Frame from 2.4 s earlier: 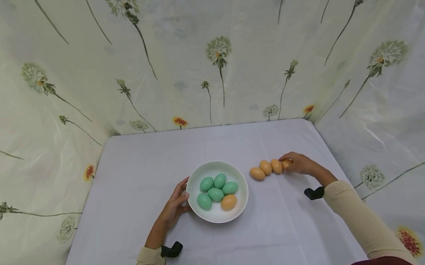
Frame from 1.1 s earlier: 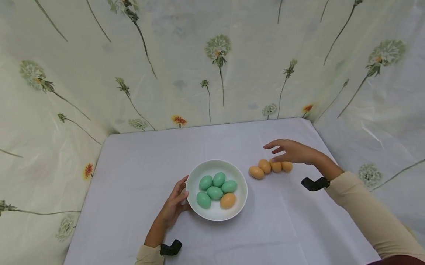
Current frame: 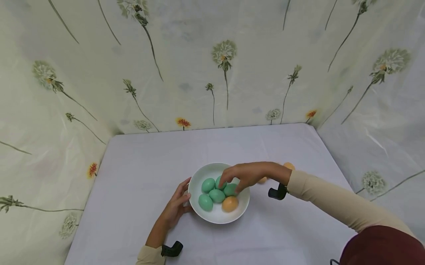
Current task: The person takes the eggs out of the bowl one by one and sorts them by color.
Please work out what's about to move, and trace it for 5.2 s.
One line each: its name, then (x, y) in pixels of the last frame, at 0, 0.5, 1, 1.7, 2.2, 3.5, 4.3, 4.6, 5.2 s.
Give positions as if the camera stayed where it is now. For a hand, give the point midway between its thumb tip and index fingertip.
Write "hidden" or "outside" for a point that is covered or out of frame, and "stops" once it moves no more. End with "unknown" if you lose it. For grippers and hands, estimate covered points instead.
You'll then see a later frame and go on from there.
orange egg: (230, 204) (230, 204) (230, 204) (224, 208) (225, 209) (276, 165) (300, 165) stops
right hand: (236, 189) (233, 197) (233, 201) (231, 210) (233, 209) (278, 166) (300, 164) stops

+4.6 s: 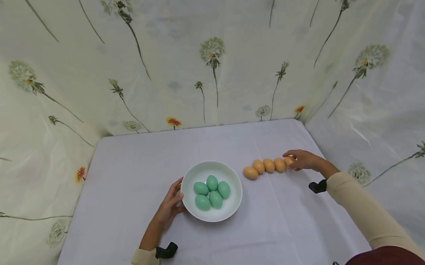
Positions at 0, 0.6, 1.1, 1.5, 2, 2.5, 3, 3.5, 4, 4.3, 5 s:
right hand: (290, 161) (289, 162) (289, 162) (292, 157) (268, 152) (242, 161) (224, 171) (214, 178) (210, 184) (208, 188) (206, 192)

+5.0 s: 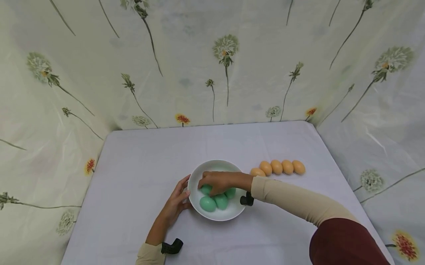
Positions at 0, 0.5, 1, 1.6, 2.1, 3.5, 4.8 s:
green egg: (207, 189) (209, 183) (231, 165) (259, 164) (270, 174) (269, 190) (269, 195)
right hand: (213, 191) (215, 185) (235, 168) (262, 165) (273, 174) (271, 188) (274, 183)

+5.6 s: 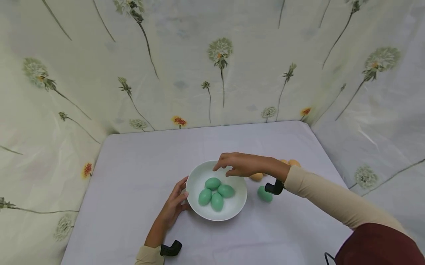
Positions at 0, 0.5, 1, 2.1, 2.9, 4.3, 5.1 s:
green egg: (212, 183) (212, 183) (212, 184) (213, 179) (263, 169) (275, 186) (274, 186)
right hand: (229, 173) (219, 180) (218, 186) (218, 181) (264, 170) (275, 186) (276, 183)

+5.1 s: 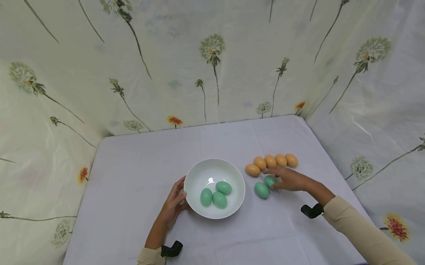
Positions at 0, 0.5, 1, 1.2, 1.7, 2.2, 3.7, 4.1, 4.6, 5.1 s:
green egg: (224, 188) (224, 188) (224, 188) (224, 188) (223, 189) (221, 187) (283, 174) (282, 177) (281, 177) (285, 176)
right hand: (273, 178) (258, 164) (233, 179) (232, 186) (229, 190) (228, 190) (282, 174) (282, 177) (281, 176) (285, 169)

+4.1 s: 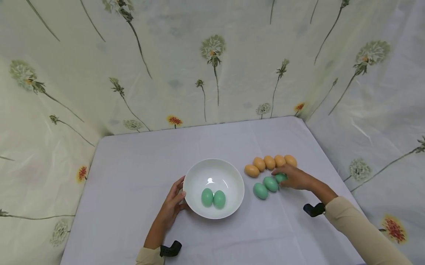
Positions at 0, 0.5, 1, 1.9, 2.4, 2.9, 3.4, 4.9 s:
green egg: (219, 199) (219, 199) (219, 199) (219, 199) (218, 199) (217, 200) (230, 190) (292, 175)
right hand: (281, 178) (281, 177) (284, 170) (233, 186) (223, 199) (223, 201) (233, 192) (292, 174)

